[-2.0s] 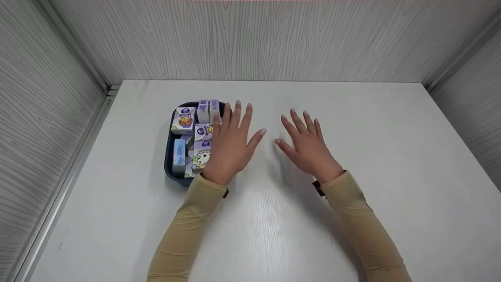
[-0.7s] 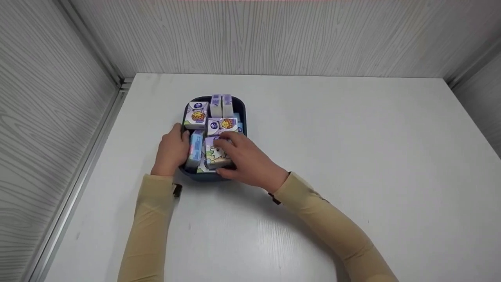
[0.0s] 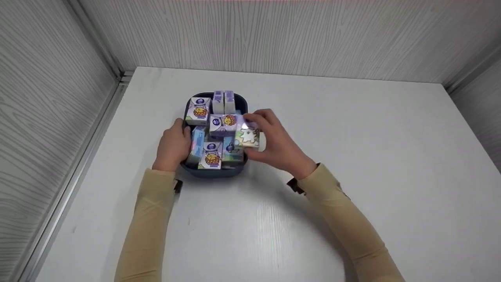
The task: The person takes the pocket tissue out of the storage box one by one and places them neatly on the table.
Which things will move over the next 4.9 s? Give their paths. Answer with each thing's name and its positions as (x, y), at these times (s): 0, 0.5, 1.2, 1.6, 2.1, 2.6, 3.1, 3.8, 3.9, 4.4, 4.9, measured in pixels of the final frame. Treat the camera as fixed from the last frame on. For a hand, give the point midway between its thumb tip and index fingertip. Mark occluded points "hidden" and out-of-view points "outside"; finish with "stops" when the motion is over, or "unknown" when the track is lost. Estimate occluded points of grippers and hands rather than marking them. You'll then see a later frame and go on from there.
purple tissue pack with white cartoon animal: (247, 136) (279, 141) (270, 128) (270, 122) stops
purple tissue pack with cartoon lion: (224, 124) (224, 124) (224, 124) (224, 124) (224, 124) (225, 124) (226, 130) (257, 114) (279, 112) (308, 120) (297, 121)
right hand: (241, 131) (276, 138) (268, 126) (267, 118) (234, 125) (227, 131) (229, 133) (258, 115) (278, 112) (304, 119) (295, 120)

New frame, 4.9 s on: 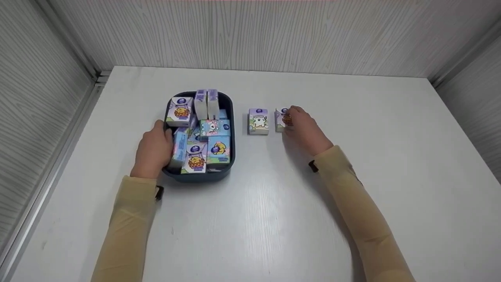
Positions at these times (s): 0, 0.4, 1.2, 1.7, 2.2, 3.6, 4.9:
blue tissue pack with yellow cartoon: (218, 150) (218, 150) (218, 150) (218, 150) (218, 150) (255, 118) (305, 122)
right hand: (283, 119) (276, 121) (245, 123) (214, 145) (208, 152) (243, 117) (295, 120)

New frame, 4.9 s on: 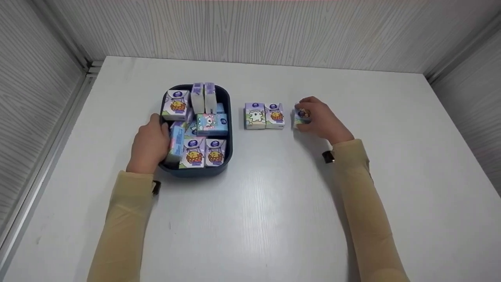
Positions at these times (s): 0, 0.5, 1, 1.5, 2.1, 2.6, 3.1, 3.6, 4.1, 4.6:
blue tissue pack with yellow cartoon: (302, 117) (300, 116) (295, 116) (293, 116) (288, 116) stops
purple tissue pack with cartoon lion: (193, 153) (193, 153) (193, 153) (193, 153) (193, 153) (193, 153) (191, 155) (195, 153) (206, 146) (234, 120)
right hand: (292, 114) (292, 116) (286, 115) (283, 113) (275, 113) (230, 124) (186, 154) (189, 153) (200, 143) (228, 118)

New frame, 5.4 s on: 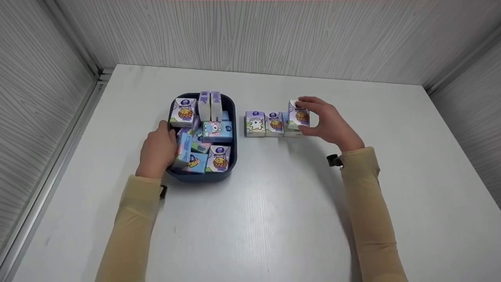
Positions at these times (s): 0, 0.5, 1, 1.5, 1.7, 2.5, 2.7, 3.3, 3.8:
purple tissue pack with cartoon lion: (298, 115) (315, 122) (311, 124) stops
right hand: (294, 114) (310, 119) (308, 121) (306, 121) (304, 121) (235, 107) (218, 103) (214, 106) (218, 110)

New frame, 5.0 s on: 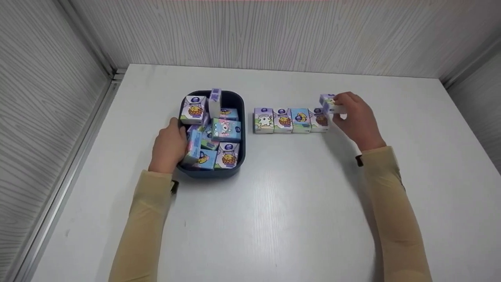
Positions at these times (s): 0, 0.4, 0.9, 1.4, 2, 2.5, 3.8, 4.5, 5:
purple tissue pack with white cartoon animal: (333, 103) (341, 113) (341, 120) (338, 119) stops
blue tissue pack with pink and white cartoon: (226, 130) (226, 130) (226, 130) (226, 130) (226, 130) (226, 130) (222, 130) (216, 134) (216, 134)
right hand: (330, 107) (341, 113) (339, 121) (335, 122) (333, 122) (332, 121) (210, 136) (211, 139) (212, 133)

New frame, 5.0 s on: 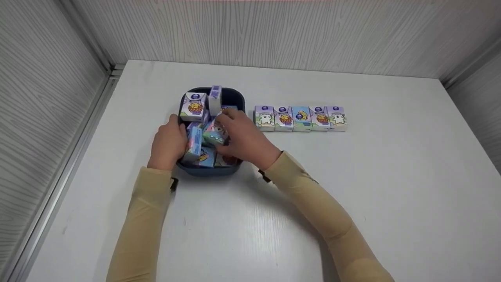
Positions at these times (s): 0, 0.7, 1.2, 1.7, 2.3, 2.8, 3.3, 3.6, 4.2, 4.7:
blue tissue pack with pink and white cartoon: (217, 132) (269, 143) (265, 147) stops
purple tissue pack with cartoon lion: (225, 159) (225, 159) (225, 159) (225, 159) (224, 155) (225, 155) (224, 156) (224, 154) (259, 128) (294, 138)
right hand: (213, 131) (264, 142) (261, 148) (260, 143) (224, 149) (219, 156) (220, 151) (220, 151) (248, 125) (283, 134)

